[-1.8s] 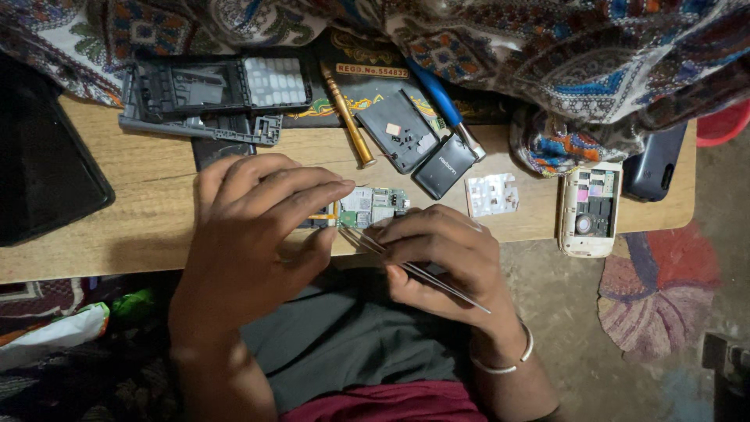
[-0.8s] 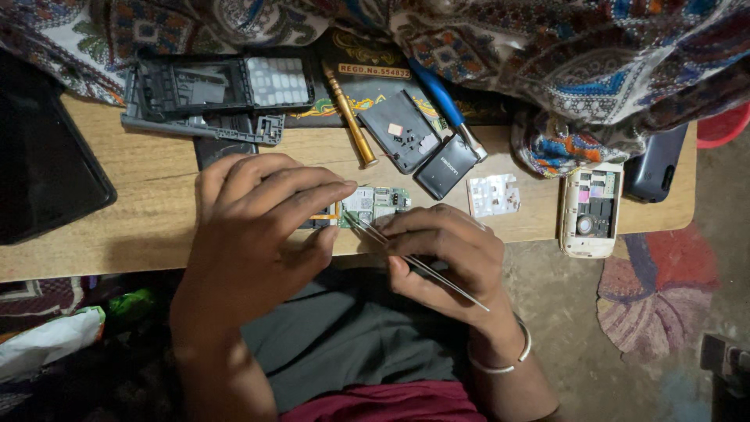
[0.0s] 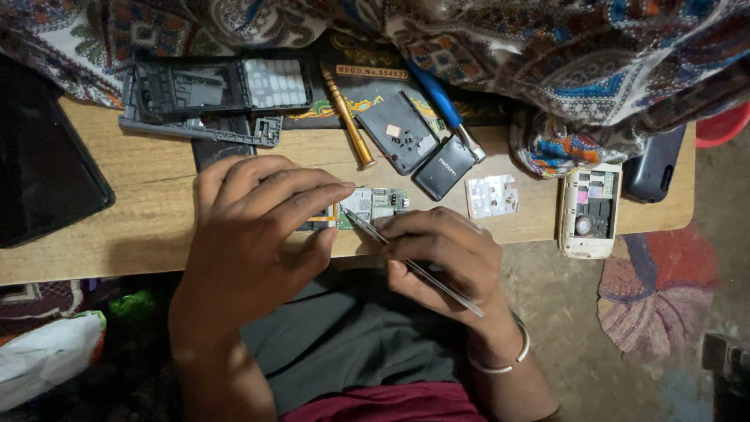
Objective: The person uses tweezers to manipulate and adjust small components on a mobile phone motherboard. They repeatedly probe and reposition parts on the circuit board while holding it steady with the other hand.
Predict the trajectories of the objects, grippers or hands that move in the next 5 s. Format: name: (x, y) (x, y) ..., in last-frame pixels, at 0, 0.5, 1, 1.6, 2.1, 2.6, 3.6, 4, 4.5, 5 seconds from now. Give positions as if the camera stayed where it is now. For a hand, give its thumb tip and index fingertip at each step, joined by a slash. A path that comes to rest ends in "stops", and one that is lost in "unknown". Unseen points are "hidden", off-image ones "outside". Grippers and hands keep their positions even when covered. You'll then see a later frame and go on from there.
metal tweezers: (412, 263) (411, 263) (408, 266) (407, 267) (406, 264) (408, 265) (416, 276) (414, 280) (421, 274) (415, 271)
left hand: (334, 233)/(343, 191) (338, 234)/(342, 188) (336, 233)/(344, 184) (350, 236)/(351, 165) (349, 235)/(352, 166) (351, 236)/(351, 168) (348, 237)/(350, 175) (345, 241)/(344, 223) (335, 290)/(302, 235) (346, 242)/(340, 182)
right hand: (382, 261)/(395, 253) (379, 261)/(394, 250) (372, 266)/(390, 252) (369, 270)/(394, 258) (371, 271)/(392, 259) (370, 269)/(396, 260) (380, 261)/(404, 261) (378, 270)/(403, 266) (392, 266)/(407, 248) (383, 270)/(391, 253)

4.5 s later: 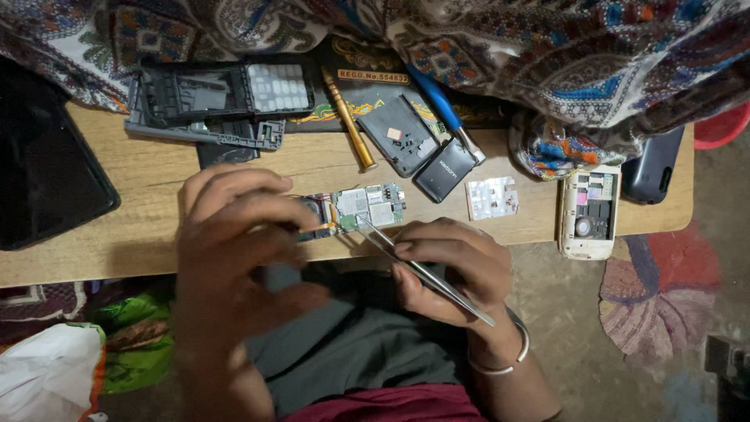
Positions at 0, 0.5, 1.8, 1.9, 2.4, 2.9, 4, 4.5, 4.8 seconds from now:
metal tweezers: (423, 274) (418, 272) (445, 284) (448, 284) (443, 279) (441, 269) (435, 262) stops
left hand: (338, 290)/(307, 235) (349, 243)/(344, 184) (320, 343)/(315, 336) (333, 358)/(336, 345) (328, 269)/(322, 244) (334, 285)/(319, 273) (362, 232)/(336, 191) stops
right hand: (395, 266)/(409, 249) (385, 270)/(393, 254) (405, 281)/(420, 277) (403, 277)/(419, 274) (403, 272)/(419, 271) (405, 260)/(422, 250) (396, 244)/(412, 233) stops

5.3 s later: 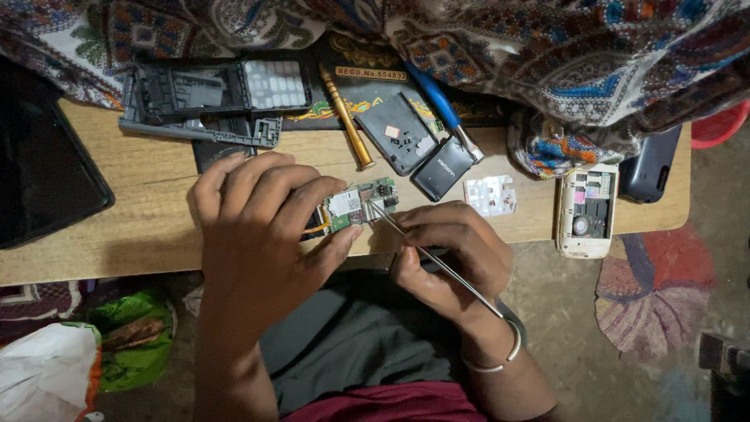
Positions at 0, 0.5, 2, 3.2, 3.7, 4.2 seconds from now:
metal tweezers: (435, 259) (435, 259) (431, 257) (432, 257) (432, 244) (443, 245)
right hand: (396, 242)/(415, 229) (395, 242)/(415, 232) (392, 243)/(410, 236) (399, 243)/(420, 239) (406, 236)/(427, 225) (406, 234)/(424, 215)

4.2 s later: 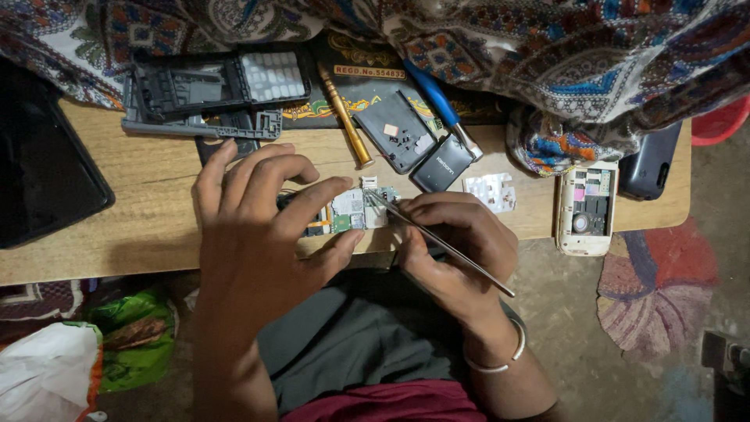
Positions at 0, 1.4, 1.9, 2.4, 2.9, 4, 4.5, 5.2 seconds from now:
metal tweezers: (441, 243) (437, 261) (440, 257) (448, 250) (436, 239) (414, 262) (418, 241) (415, 206)
left hand: (357, 238)/(344, 186) (359, 235)/(343, 191) (359, 235)/(343, 192) (358, 239)/(345, 192) (359, 234)/(343, 193) (357, 238)/(335, 163) (319, 242)/(336, 166) (322, 242)/(331, 164)
right hand: (404, 232)/(422, 213) (391, 242)/(412, 232) (393, 238)/(412, 232) (397, 241)/(415, 233) (401, 247)/(415, 230) (379, 269)/(394, 249) (390, 240)/(403, 216) (380, 228)/(397, 190)

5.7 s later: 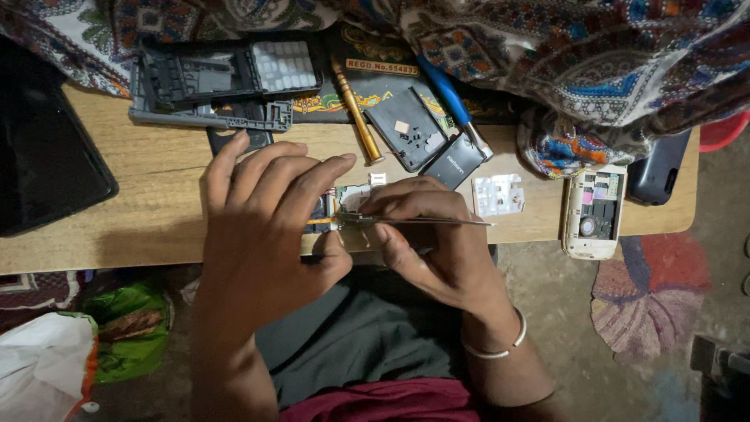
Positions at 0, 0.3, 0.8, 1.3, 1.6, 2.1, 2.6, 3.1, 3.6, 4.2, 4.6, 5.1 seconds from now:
metal tweezers: (415, 220) (418, 222) (430, 230) (401, 281) (402, 288) (398, 285) (408, 281) (408, 283) (410, 292) (409, 291) (381, 281) (445, 289)
left hand: (331, 238)/(349, 158) (333, 238)/(348, 160) (329, 239)/(346, 161) (331, 240)/(345, 160) (331, 239)/(345, 161) (330, 237)/(346, 163) (327, 247)/(346, 161) (329, 243)/(348, 163) (321, 246)/(342, 169) (323, 252)/(365, 189) (327, 252)/(369, 182) (342, 277)/(364, 228)
right hand: (379, 235)/(399, 206) (383, 234)/(403, 211) (387, 241)/(411, 222) (360, 268)/(393, 270) (358, 267)/(388, 272) (358, 255)/(383, 267) (364, 273)/(396, 268) (368, 261)/(392, 266) (371, 280)/(389, 279) (367, 278)/(384, 275) (377, 284)/(399, 283) (399, 290)/(431, 277)

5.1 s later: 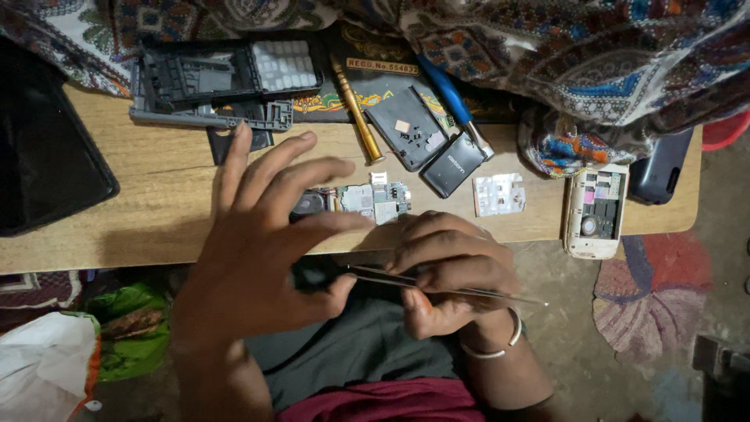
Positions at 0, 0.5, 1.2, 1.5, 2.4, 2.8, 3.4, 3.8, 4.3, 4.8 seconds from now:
metal tweezers: (445, 287) (446, 283) (452, 280) (464, 281) (478, 276) (471, 271) (479, 200) (477, 200) (477, 214) (478, 215)
left hand: (342, 275)/(364, 226) (353, 271)/(340, 262) (362, 279)/(339, 266) (363, 277)/(337, 271) (366, 241)/(350, 169) (368, 239)/(357, 178) (369, 236)/(354, 190) stops
right hand: (399, 288)/(431, 275) (396, 285)/(431, 267) (406, 277)/(439, 264) (419, 281)/(451, 272) (435, 262)/(453, 270) (434, 261)/(457, 239) (457, 201)/(463, 178) (462, 198)/(474, 180) (447, 212)/(463, 197) (448, 210)/(467, 198)

